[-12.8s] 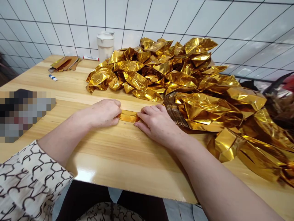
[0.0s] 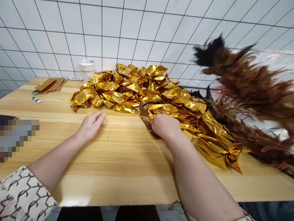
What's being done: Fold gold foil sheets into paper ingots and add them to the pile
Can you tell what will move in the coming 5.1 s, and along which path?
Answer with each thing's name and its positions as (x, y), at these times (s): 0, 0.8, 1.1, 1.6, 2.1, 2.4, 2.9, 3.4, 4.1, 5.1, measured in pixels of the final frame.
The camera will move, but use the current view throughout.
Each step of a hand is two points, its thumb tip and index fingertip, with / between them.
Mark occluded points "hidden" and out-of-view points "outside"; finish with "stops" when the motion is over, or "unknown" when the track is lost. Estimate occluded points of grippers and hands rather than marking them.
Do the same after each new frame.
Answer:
gold foil sheet with pale backing: hidden hidden (166, 96) (116, 120) (119, 120) (109, 129) (116, 133) (114, 132) (107, 132) (107, 119)
left hand: (106, 114)/(104, 122) (106, 112)/(103, 122) (107, 112)/(106, 119) (111, 115)/(112, 110) (103, 117)/(103, 112) (90, 115)/(95, 115) (108, 132)/(111, 136) (104, 132)/(104, 134) (108, 137)/(112, 142) (110, 135)/(115, 128)

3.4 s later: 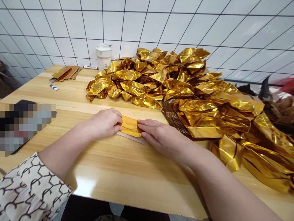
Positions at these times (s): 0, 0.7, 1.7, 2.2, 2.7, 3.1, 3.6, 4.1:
gold foil sheet with pale backing: (130, 128) (124, 128) (123, 114) (125, 116) (129, 116) (129, 118) (127, 118) (132, 119)
left hand: (120, 126)/(120, 129) (124, 133)/(128, 138) (127, 131)/(132, 123) (114, 119)/(109, 122) (129, 131)/(129, 128) (121, 124)/(118, 127) (109, 117)/(110, 120) (119, 122)/(122, 126)
right hand: (141, 130)/(134, 130) (135, 138)/(123, 138) (128, 134)/(127, 118) (133, 130)/(131, 120) (135, 127)/(137, 128) (135, 127)/(135, 129) (142, 123)/(144, 128) (146, 122)/(146, 126)

